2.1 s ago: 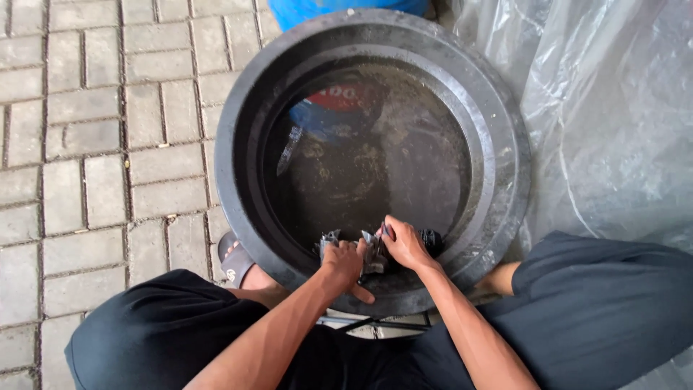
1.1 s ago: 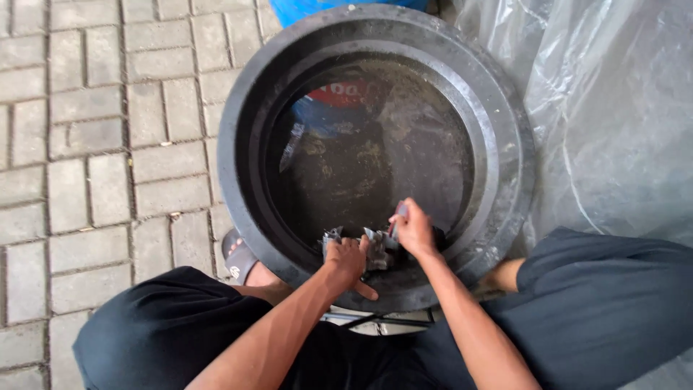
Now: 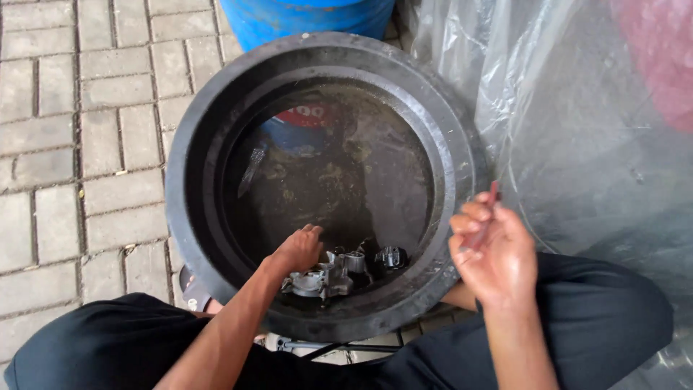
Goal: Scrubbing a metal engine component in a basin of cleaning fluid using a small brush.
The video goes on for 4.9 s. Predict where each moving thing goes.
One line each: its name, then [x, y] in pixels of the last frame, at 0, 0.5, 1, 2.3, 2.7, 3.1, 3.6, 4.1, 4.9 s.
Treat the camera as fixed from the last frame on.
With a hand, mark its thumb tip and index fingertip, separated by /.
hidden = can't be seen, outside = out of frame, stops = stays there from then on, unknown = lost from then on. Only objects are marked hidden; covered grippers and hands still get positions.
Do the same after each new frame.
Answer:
small red scrubbing tool: [482, 219] [466, 244] [465, 247] [463, 256] [464, 254] [465, 263] [465, 266] [468, 266] [461, 264]
left hand: [320, 244]/[320, 229] [332, 229]/[329, 231] [357, 238]/[352, 256] [341, 258]/[339, 255] [337, 246]/[340, 247] [342, 258]/[341, 245] [326, 245]/[331, 247] [332, 258]/[339, 257] [340, 258]/[339, 258]
right hand: [492, 206]/[487, 200] [476, 230]/[466, 228] [476, 231]/[466, 230] [476, 240]/[465, 236] [477, 240]/[466, 235] [476, 247]/[466, 245] [477, 249]/[465, 248] [479, 249]/[469, 250] [473, 246]/[464, 247]

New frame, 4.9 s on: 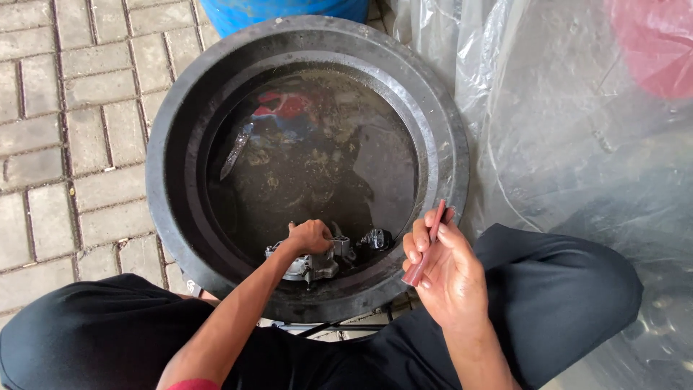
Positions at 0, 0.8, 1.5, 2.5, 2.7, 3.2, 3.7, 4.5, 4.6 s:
small red scrubbing tool: [428, 243] [426, 241] [355, 222] [340, 235] stops
left hand: [331, 243]/[330, 244] [322, 218]/[313, 231] [314, 273]/[308, 250] [341, 278]/[325, 234] stops
right hand: [439, 225]/[431, 226] [438, 224]/[430, 230] [352, 227]/[356, 228] [335, 244]/[343, 244] [335, 245]/[343, 245] [335, 240]/[347, 240] [333, 246]/[343, 246] [332, 239]/[344, 240] [331, 239]/[345, 240]

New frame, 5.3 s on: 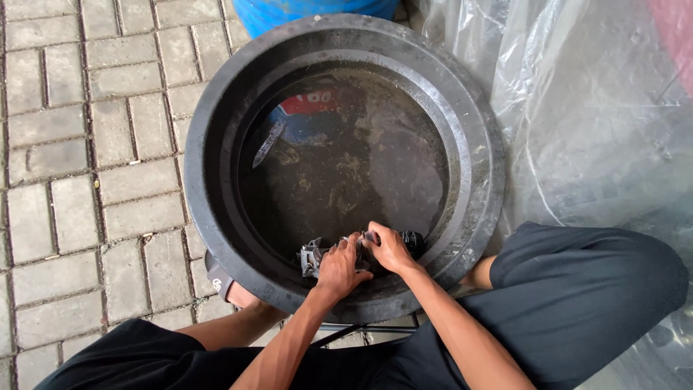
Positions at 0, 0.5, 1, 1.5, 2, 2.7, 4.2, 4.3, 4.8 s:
right hand: [362, 241]/[376, 243] [367, 232]/[379, 237] [379, 234]/[379, 232] [368, 243]/[368, 239] [372, 245]/[380, 246] [369, 245]/[380, 243] [365, 241]/[373, 240] [363, 247]/[366, 245] [365, 241]/[371, 239]

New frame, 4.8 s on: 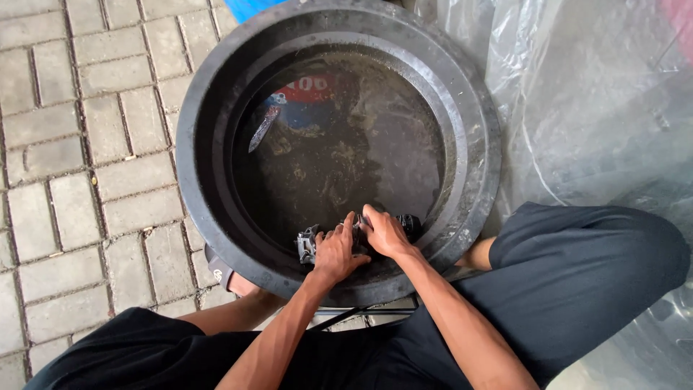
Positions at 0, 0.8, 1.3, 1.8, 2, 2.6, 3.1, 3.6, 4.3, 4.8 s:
right hand: [362, 227]/[368, 224] [361, 229]/[368, 226] [359, 228]/[369, 228] [368, 218]/[375, 220] [372, 232]/[380, 232] [372, 226]/[379, 234] [369, 230]/[370, 231] [365, 231]/[368, 232] [366, 222]/[368, 223] [369, 228]/[369, 223]

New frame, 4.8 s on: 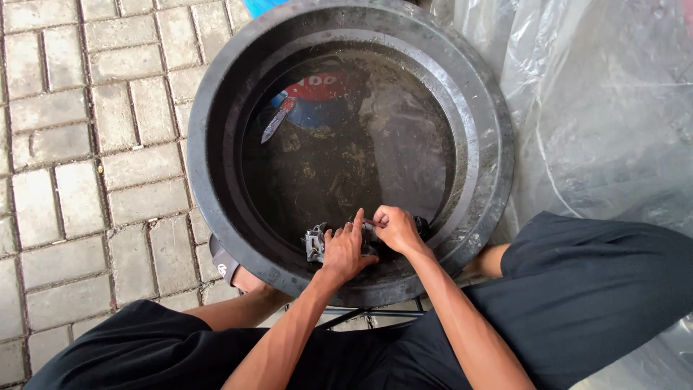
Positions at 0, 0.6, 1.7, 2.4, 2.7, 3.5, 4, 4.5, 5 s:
right hand: [377, 229]/[376, 224] [370, 217]/[380, 229] [368, 235]/[375, 239] [371, 227]/[375, 232] [380, 221]/[384, 223] [370, 234]/[377, 232] [370, 223]/[376, 225] [371, 233]/[376, 230] [371, 233]/[377, 232]

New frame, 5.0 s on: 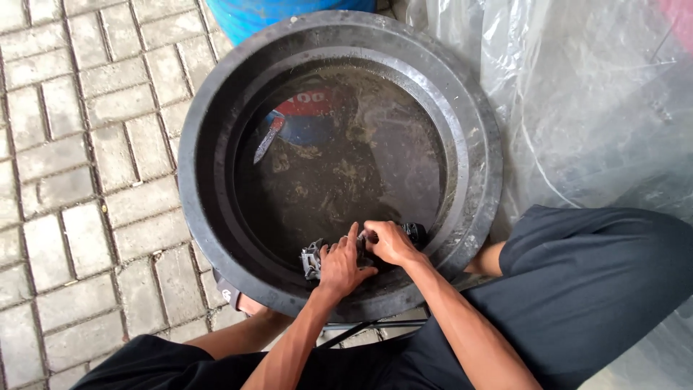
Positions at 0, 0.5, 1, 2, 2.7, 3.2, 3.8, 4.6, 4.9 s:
small red scrubbing tool: [368, 234] [367, 233] [368, 233] [367, 239] [366, 236] [373, 221] [382, 218] [382, 211] [385, 203]
right hand: [367, 243]/[373, 242] [366, 240]/[373, 238] [367, 245]/[374, 242] [366, 249]/[370, 245] [366, 246]/[373, 242] [374, 207]/[378, 204] [387, 204]/[387, 209] [388, 201]/[390, 203] [392, 194]/[393, 195]

